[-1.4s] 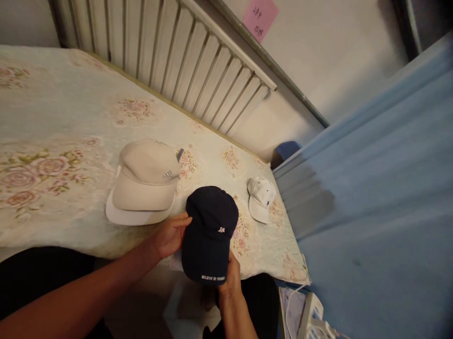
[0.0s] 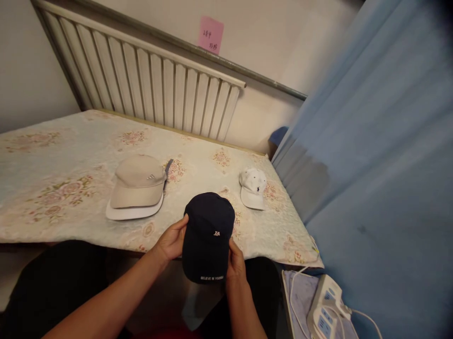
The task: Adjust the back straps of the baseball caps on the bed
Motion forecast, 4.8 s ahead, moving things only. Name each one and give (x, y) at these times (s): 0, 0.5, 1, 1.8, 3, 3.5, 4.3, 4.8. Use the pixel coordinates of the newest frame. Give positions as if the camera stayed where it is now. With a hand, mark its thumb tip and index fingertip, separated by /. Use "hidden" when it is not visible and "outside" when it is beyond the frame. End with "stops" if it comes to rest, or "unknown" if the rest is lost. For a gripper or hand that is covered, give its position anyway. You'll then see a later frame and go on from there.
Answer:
navy baseball cap: (208, 234) (207, 233) (198, 234) (193, 235) (193, 240) (194, 244) (195, 245) (199, 246)
left hand: (192, 217)/(204, 215) (191, 227)/(204, 227) (183, 226)/(197, 225) (180, 227)/(192, 229) (180, 225)/(191, 227) (180, 228)/(193, 227) (180, 227)/(195, 226) (183, 224)/(199, 225)
right hand: (227, 236)/(223, 231) (226, 238)/(220, 232) (218, 238)/(210, 232) (215, 236)/(211, 230) (214, 244)/(214, 233) (216, 244)/(213, 236) (221, 242)/(216, 235) (225, 241)/(221, 232)

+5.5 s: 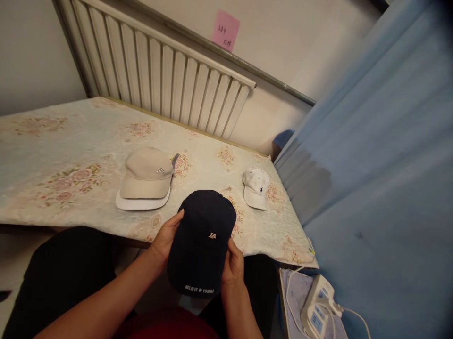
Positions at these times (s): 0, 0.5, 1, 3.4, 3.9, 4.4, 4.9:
navy baseball cap: (202, 239) (202, 239) (205, 235) (187, 233) (185, 233) (188, 228) (195, 223)
left hand: (188, 214)/(202, 214) (189, 214)/(202, 216) (189, 220)/(204, 223) unknown
right hand: (228, 237)/(223, 231) (227, 237)/(222, 231) (228, 236)/(220, 230) (214, 262)/(207, 246) (208, 263)/(202, 246) (214, 257)/(210, 242) (220, 255)/(215, 240)

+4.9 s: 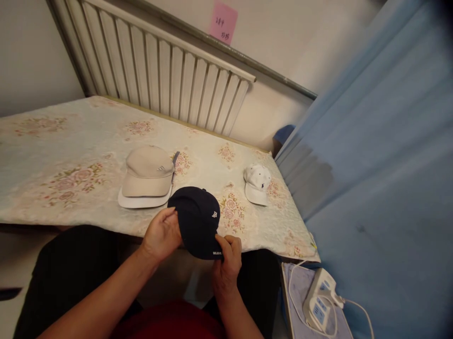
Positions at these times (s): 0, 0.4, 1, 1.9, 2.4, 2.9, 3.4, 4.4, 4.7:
navy baseball cap: (197, 219) (196, 220) (193, 218) (201, 233) (204, 226) (204, 229) (205, 238) stops
left hand: (180, 210)/(192, 204) (185, 206)/(195, 205) (178, 202)/(190, 201) (185, 208)/(200, 210) (191, 203)/(208, 210) (185, 205)/(199, 204) (189, 211)/(201, 210) (190, 215)/(200, 215) (188, 215)/(199, 213)
right hand: (222, 250)/(217, 235) (221, 250)/(215, 236) (215, 249)/(214, 236) (224, 238)/(220, 230) (227, 249)/(222, 239) unknown

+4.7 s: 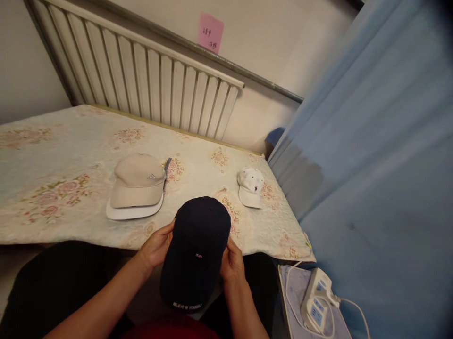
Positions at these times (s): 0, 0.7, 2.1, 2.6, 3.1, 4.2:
navy baseball cap: (196, 250) (198, 249) (200, 249) (199, 251) (197, 251) (219, 193)
left hand: (180, 224)/(191, 221) (181, 230)/(185, 225) (185, 234)/(189, 225) (182, 229)/(192, 226) (182, 227)/(192, 226) (190, 205)/(190, 208)
right hand: (225, 235)/(222, 229) (225, 235)/(222, 229) (226, 238)/(223, 233) (225, 239)/(222, 234) (227, 238)/(222, 233) (231, 211)/(232, 201)

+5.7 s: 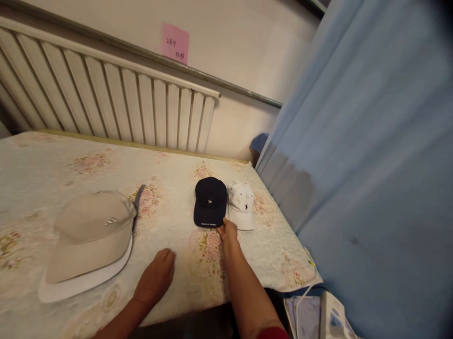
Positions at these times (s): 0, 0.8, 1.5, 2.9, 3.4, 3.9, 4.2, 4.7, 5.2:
beige baseball cap: (93, 234) (93, 234) (93, 234) (93, 234) (93, 234) (90, 232) (91, 227) (119, 233) (148, 240)
left hand: (171, 261)/(175, 263) (171, 261)/(174, 262) (170, 261)/(174, 262) (145, 282)/(147, 283) (95, 280)/(96, 279) (86, 269)/(83, 271) (83, 258)/(76, 264) unknown
right hand: (226, 215)/(224, 216) (211, 223)/(210, 225) (213, 224)/(212, 225) (196, 269)/(190, 268) stops

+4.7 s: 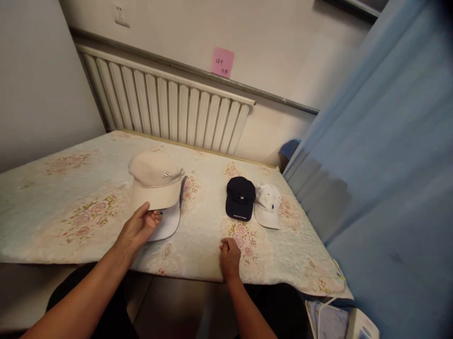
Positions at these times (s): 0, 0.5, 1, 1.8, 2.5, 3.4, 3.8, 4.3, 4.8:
beige baseball cap: (176, 204) (196, 212) (204, 228) (205, 247) (209, 273) (204, 285) (211, 252) (211, 244) (213, 251)
right hand: (226, 245)/(221, 242) (226, 243)/(222, 241) (222, 245)/(220, 241) (229, 261)/(225, 249) (240, 254)/(235, 247) (241, 267)/(236, 260) (249, 240)/(248, 230) (235, 235)/(234, 232) (235, 259)/(232, 252)

